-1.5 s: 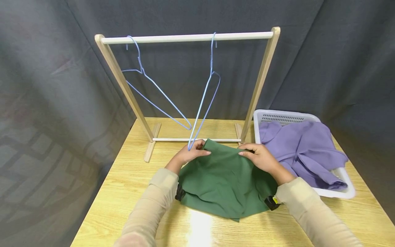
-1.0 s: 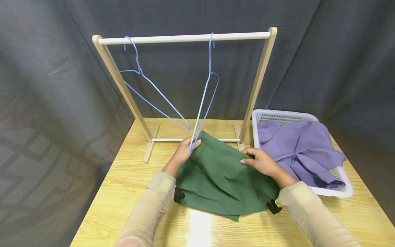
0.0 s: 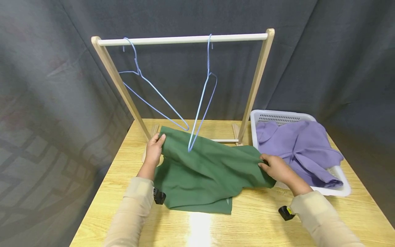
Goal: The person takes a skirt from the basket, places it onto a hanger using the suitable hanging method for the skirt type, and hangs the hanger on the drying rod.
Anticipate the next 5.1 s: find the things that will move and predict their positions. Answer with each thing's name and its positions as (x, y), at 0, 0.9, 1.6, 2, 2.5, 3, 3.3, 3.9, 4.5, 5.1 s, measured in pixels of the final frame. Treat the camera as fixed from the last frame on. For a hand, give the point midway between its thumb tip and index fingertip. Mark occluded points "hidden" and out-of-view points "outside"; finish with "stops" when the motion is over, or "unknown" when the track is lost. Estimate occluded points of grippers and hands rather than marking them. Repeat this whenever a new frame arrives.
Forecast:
green skirt: (207, 172) (201, 167) (205, 172) (208, 182) (203, 177) (202, 180) (202, 180) (202, 180) (202, 182) (200, 173)
left hand: (167, 136) (149, 140) (152, 149) (156, 161) (156, 147) (155, 149) (151, 163) (150, 177) (154, 180) (148, 175)
right hand: (264, 165) (268, 142) (271, 150) (268, 160) (253, 144) (249, 147) (243, 176) (238, 205) (234, 206) (246, 179)

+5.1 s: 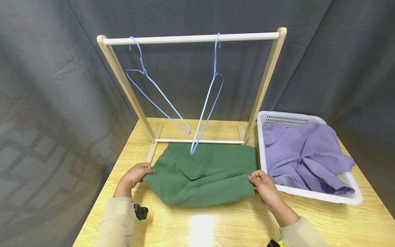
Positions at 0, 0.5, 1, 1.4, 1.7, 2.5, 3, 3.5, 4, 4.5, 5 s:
green skirt: (205, 176) (206, 187) (205, 190) (206, 192) (207, 197) stops
left hand: (152, 176) (156, 199) (156, 196) (155, 187) (159, 178) (176, 155) (187, 153) (193, 146) (202, 140) (204, 137) (203, 136)
right hand: (252, 182) (254, 208) (254, 225) (255, 209) (249, 193) (238, 183) (248, 179) (258, 177) stops

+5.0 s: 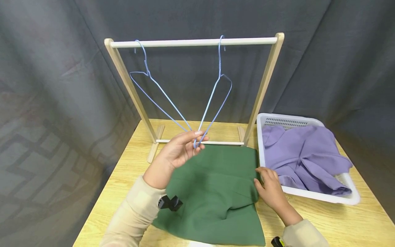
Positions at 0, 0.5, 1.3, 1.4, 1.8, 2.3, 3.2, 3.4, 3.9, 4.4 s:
blue wire hanger: (215, 103) (214, 100) (224, 101) (223, 103) (224, 111) (221, 123) (214, 135) (208, 136) (198, 143) (183, 146)
left hand: (205, 135) (203, 133) (203, 147) (203, 150) (203, 158) (199, 169) (185, 181) (181, 182) (174, 184) (166, 188)
right hand: (259, 176) (259, 176) (250, 176) (249, 176) (244, 178) (241, 179) (235, 180) (233, 179) (228, 179) (221, 179)

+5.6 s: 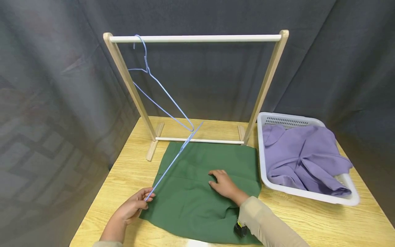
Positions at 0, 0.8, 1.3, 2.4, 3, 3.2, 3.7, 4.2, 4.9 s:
blue wire hanger: (178, 156) (164, 160) (159, 161) (152, 162) (149, 162) (146, 161) (149, 157) (149, 153) (151, 154)
left hand: (151, 201) (141, 204) (137, 204) (130, 208) (130, 206) (130, 205) (133, 200) (134, 192) (134, 192)

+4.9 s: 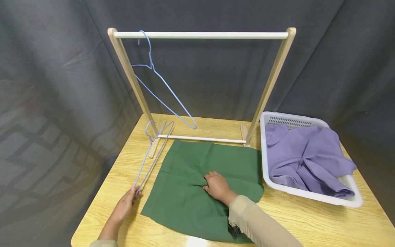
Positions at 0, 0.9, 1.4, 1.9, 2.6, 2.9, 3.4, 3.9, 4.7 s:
green skirt: (206, 190) (208, 190) (208, 189) (209, 188) (209, 185) (209, 183) (209, 182) stops
blue wire hanger: (153, 151) (156, 157) (159, 157) (160, 159) (164, 159) (164, 159) (167, 158) (168, 157) (172, 156)
left hand: (136, 189) (135, 192) (135, 193) (135, 194) (138, 193) (139, 193) (144, 194) (147, 195) (152, 196)
right hand: (206, 185) (210, 182) (210, 180) (209, 178) (211, 175) (212, 174) (212, 171) (214, 170) (215, 165)

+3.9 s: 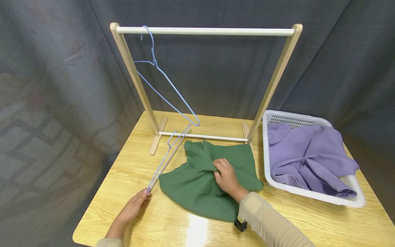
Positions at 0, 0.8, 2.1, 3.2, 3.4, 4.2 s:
green skirt: (212, 179) (211, 178) (208, 172) stops
blue wire hanger: (170, 154) (173, 154) (179, 157) (184, 156) (184, 156) (175, 152)
left hand: (148, 192) (153, 193) (162, 195) (167, 194) (168, 196) (160, 193)
right hand: (215, 168) (216, 163) (216, 151) (214, 150) (212, 151) (207, 161)

